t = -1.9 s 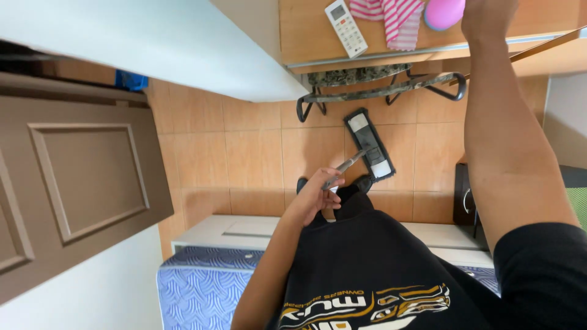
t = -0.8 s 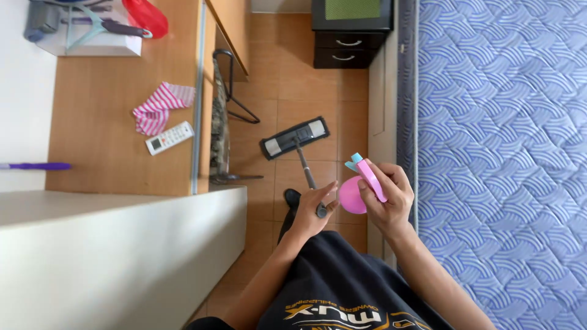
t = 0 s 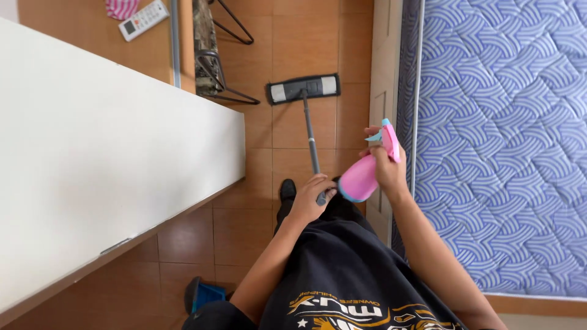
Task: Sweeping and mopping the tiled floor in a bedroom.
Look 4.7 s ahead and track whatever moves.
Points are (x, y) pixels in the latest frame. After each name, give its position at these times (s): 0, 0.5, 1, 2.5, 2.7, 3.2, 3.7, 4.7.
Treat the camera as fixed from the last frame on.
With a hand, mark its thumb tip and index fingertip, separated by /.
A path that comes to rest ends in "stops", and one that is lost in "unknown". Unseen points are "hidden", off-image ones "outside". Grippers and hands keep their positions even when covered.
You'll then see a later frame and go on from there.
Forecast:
flat mop with gray handle: (305, 95) (288, 117) (269, 139) (266, 133) (266, 130) (263, 130) (263, 133) (268, 139)
pink spray bottle with blue trim: (365, 172) (344, 203) (306, 232) (306, 230) (305, 230) (301, 228) (291, 223) (303, 231)
left hand: (335, 194)/(334, 186) (285, 221)/(284, 216) (272, 200)/(271, 184) (290, 195)/(290, 190) (290, 191)/(291, 189) (288, 188)/(282, 190) (291, 180)/(291, 174) (303, 185)/(299, 188)
right hand: (375, 150)/(369, 134) (344, 165)/(348, 172) (289, 205)/(289, 197) (296, 210)/(287, 200) (295, 209)/(288, 202) (294, 206)/(287, 200) (292, 199)/(286, 191) (301, 205)/(294, 198)

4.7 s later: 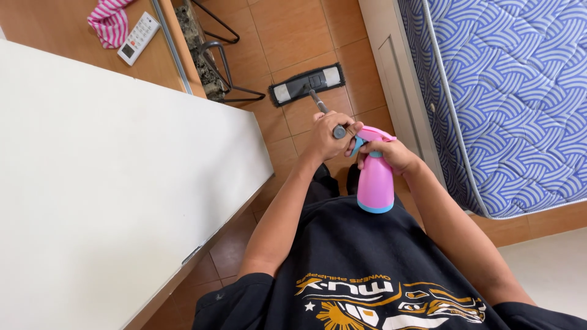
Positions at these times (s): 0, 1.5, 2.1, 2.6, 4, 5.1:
flat mop with gray handle: (310, 90) (317, 95) (339, 88) (338, 74) (339, 81) (345, 87)
pink spray bottle with blue trim: (375, 175) (404, 151) (432, 135) (432, 116) (430, 113) (430, 123)
left hand: (363, 124)/(358, 131) (364, 138)/(358, 126) (383, 125)/(379, 122) (354, 103)/(351, 103) (366, 109)/(363, 109) (384, 119)/(379, 118)
right hand: (364, 149)/(353, 146) (391, 107)/(397, 116) (420, 100)/(424, 108) (422, 79)/(423, 87) (414, 71)/(419, 79) (415, 93)/(418, 95)

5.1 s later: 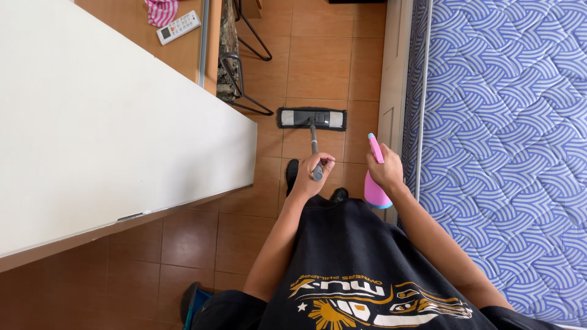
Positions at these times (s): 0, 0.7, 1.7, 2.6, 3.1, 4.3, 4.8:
flat mop with gray handle: (312, 124) (291, 115) (240, 65) (287, 110) (320, 160) outside (348, 20)
pink spray bottle with blue trim: (376, 183) (360, 162) (160, 48) (162, 39) stops
left hand: (334, 163)/(331, 160) (310, 159)/(308, 158) (251, 142)/(250, 136) (317, 188)/(313, 166) (341, 253)/(336, 229) (339, 94)/(339, 71) (341, 132)/(345, 113)
right hand: (371, 153)/(375, 156) (346, 132)/(350, 130) (129, 31)/(131, 22) (311, 193)/(322, 180) (345, 260)/(345, 257) (355, 58)/(359, 58) (359, 110)/(363, 108)

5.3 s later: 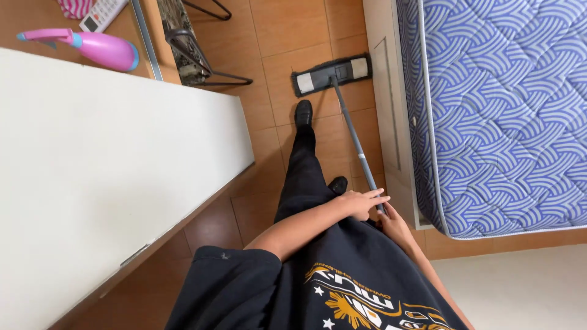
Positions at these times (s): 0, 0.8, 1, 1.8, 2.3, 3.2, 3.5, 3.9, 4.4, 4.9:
flat mop with gray handle: (335, 82) outside outside (312, 86) (258, 12) outside outside outside outside outside
left hand: (362, 214)/(388, 197) (327, 63)/(332, 34) (319, 57)/(323, 30) (360, 203)/(377, 177) (321, 133)/(324, 100) outside outside outside outside outside
right hand: (378, 208)/(379, 200) (342, 18)/(348, 16) outside/(341, 0) (378, 202)/(380, 188) (325, 113)/(322, 112) outside outside outside outside outside

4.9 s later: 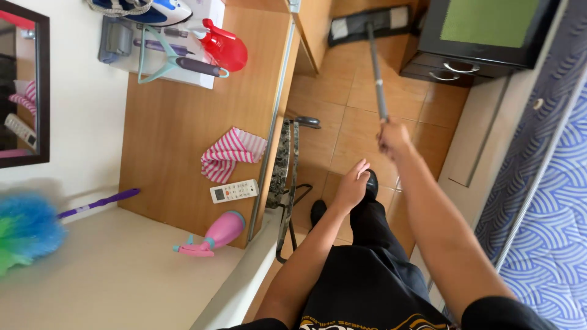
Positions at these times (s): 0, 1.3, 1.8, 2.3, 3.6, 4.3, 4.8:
flat mop with gray handle: (371, 30) (358, 51) outside (349, 85) (421, 271) (438, 187) (403, 315)
left hand: (365, 170)/(364, 159) (354, 159)/(361, 161) (368, 155)/(367, 146) (341, 227)/(339, 210) outside outside/(376, 325) outside
right hand: (382, 119)/(379, 119) (355, 161)/(349, 157) (385, 94)/(381, 98) (359, 199)/(360, 192) outside (412, 288)/(419, 282) outside

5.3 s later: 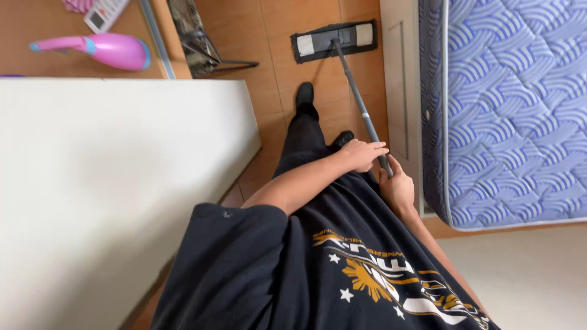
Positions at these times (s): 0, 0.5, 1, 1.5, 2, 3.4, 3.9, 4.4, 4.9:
flat mop with gray handle: (337, 46) outside (354, 25) (356, 39) outside (253, 46) (236, 16) (230, 18) (287, 62)
left hand: (371, 164)/(385, 153) (324, 96)/(325, 78) (378, 149)/(383, 132) (393, 164)/(398, 144) (346, 127)/(343, 107) (323, 134)/(328, 116) (320, 112)/(331, 93) (314, 97)/(314, 78) (377, 127)/(379, 109)
right hand: (383, 169)/(390, 160) (361, 36)/(368, 21) (410, 146)/(414, 132) (417, 154)/(420, 142) (390, 6)/(395, 6) (329, 139)/(328, 127) (335, 115)/(338, 98) (317, 100)/(321, 89) (387, 128)/(382, 131)

